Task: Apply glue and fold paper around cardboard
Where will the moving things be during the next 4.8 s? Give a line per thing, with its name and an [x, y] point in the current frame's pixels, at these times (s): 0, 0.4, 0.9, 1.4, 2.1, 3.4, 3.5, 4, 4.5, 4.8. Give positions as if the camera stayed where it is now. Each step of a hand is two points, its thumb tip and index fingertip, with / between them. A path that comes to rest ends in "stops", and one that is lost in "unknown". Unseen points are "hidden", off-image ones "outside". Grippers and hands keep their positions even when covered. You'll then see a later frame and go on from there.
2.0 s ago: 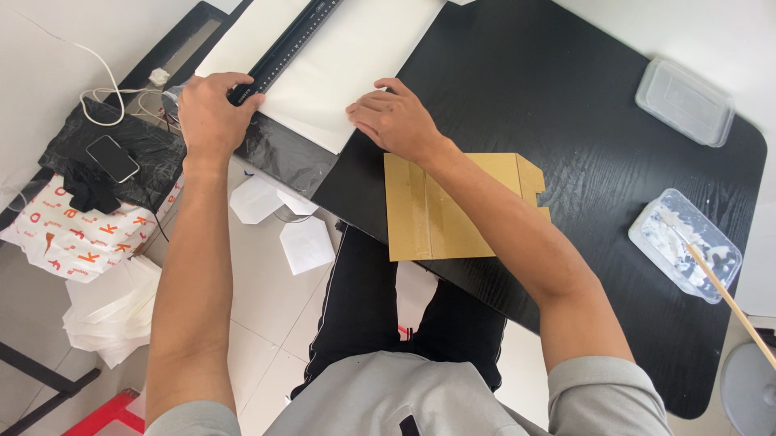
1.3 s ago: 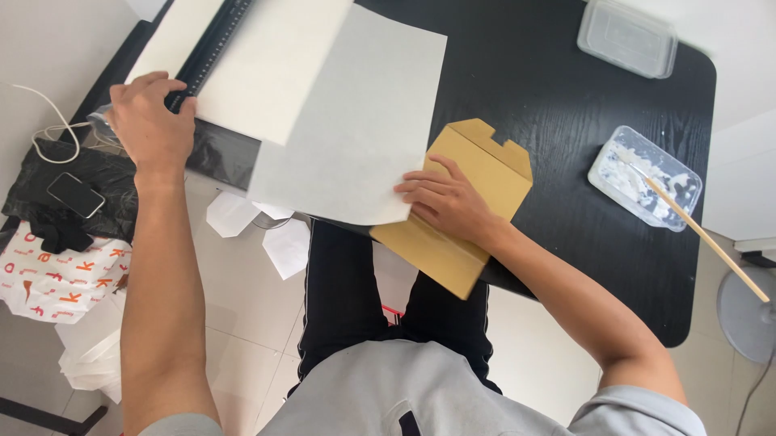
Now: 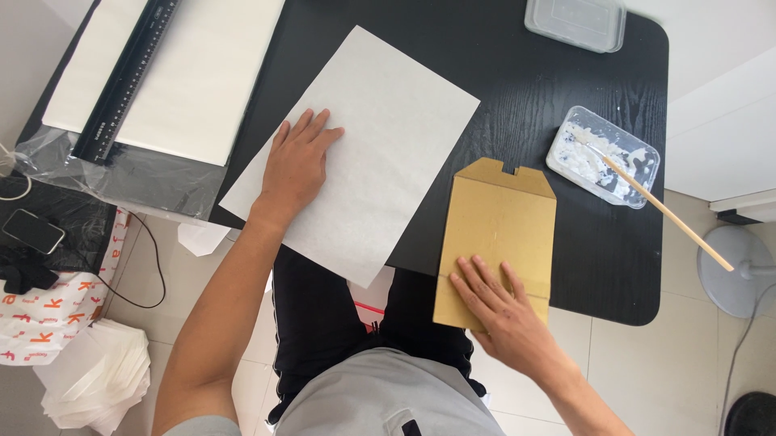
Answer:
brown cardboard template: [498, 246] [596, 179] [576, 166] [371, 104] [359, 167] [386, 151] [387, 151] [389, 153] [392, 143] [392, 142]
white paper sheet: [354, 155] [362, 163] [340, 193] [356, 240] [365, 190] [386, 177] [386, 178] [383, 176] stops
left hand: [316, 147]/[339, 132] [326, 149]/[353, 141] [430, 239]/[441, 176] [340, 187]/[348, 180] [335, 212]/[329, 214] [360, 155]/[332, 124] [359, 156]/[332, 125] [359, 150]/[341, 120] [350, 157]/[333, 130] [344, 153]/[338, 141]
right hand: [467, 324]/[451, 275] [653, 235]/[667, 263] [669, 174]/[672, 131] [441, 192]/[458, 139] [447, 210]/[422, 174] [428, 222]/[441, 171] [427, 223]/[441, 171] [410, 165]/[415, 135] [414, 146]/[424, 115] [437, 137]/[442, 128]

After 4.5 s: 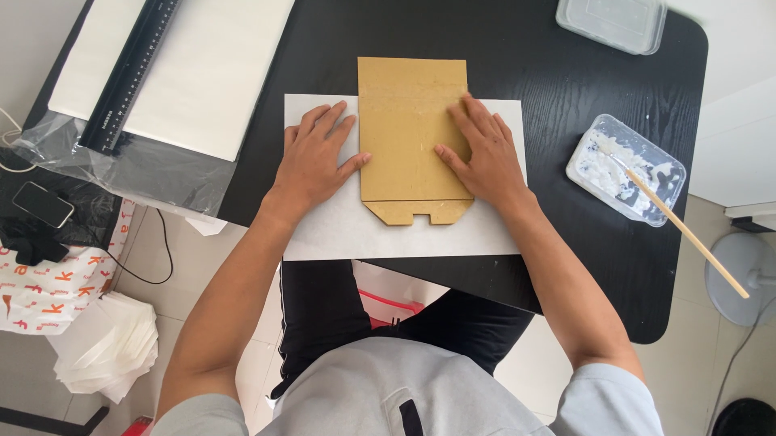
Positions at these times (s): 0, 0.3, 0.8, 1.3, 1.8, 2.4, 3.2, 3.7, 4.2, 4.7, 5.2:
left hand: [369, 153]/[352, 123] [363, 148]/[357, 135] [357, 146]/[357, 135] [358, 145]/[353, 127] [357, 145]/[353, 128] [359, 145]/[353, 128] [355, 140]/[357, 120] stops
right hand: [437, 145]/[450, 111] [463, 136]/[468, 126] [468, 141]/[469, 129] [466, 147]/[464, 126] [466, 146]/[464, 125] [466, 147]/[464, 125] [472, 145]/[469, 125] stops

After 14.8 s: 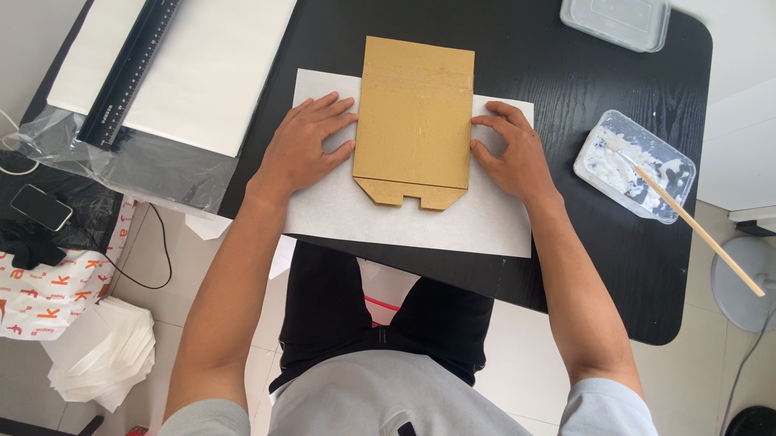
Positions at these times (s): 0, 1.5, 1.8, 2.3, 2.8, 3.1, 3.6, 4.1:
brown cardboard template: [415, 121] [422, 121] [432, 122] [439, 123] stops
white paper sheet: [410, 163] [451, 219] [449, 219] [451, 219] [452, 219] [451, 219] [477, 178] [472, 183]
left hand: [359, 140]/[358, 119] [386, 124]/[372, 130] [410, 139]/[403, 144] [405, 134]/[407, 102] [411, 136]/[417, 105] [411, 137]/[421, 108] stops
right hand: [473, 144]/[474, 121] [473, 126]/[486, 113] [471, 131]/[481, 119] [474, 141]/[478, 121] [473, 142]/[477, 122] [477, 140]/[489, 112] [520, 130]/[570, 81] [496, 120]/[504, 130]

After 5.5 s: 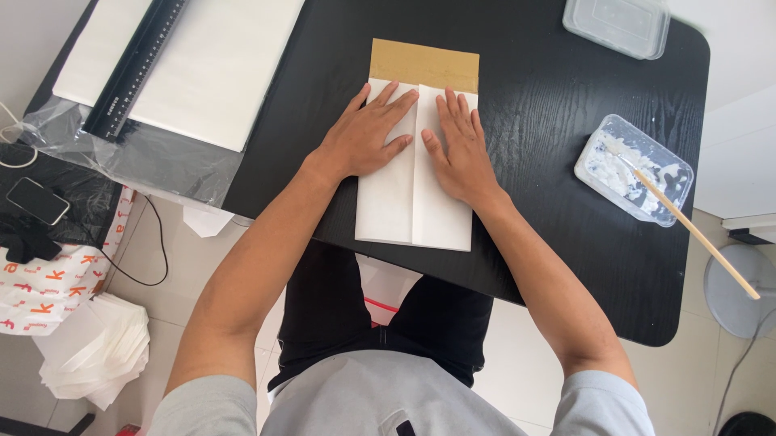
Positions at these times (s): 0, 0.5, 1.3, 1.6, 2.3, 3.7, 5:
brown cardboard template: [424, 67] [424, 67] [424, 67] [424, 67] [442, 124] [435, 112] [433, 114]
white paper sheet: [418, 166] [417, 165] [415, 168] [418, 167] [451, 217] [450, 216] [445, 211]
left hand: [411, 136]/[417, 94] [412, 136]/[421, 93] [409, 138]/[415, 90] [409, 137]/[416, 91] [410, 136]/[424, 96] [414, 142]/[425, 111] [350, 154]/[375, 125]
right hand: [426, 134]/[437, 96] [417, 138]/[429, 100] [357, 240]/[340, 195] [408, 216]/[412, 175] [472, 162]/[473, 137] [432, 126]/[428, 96] [422, 122]/[423, 96]

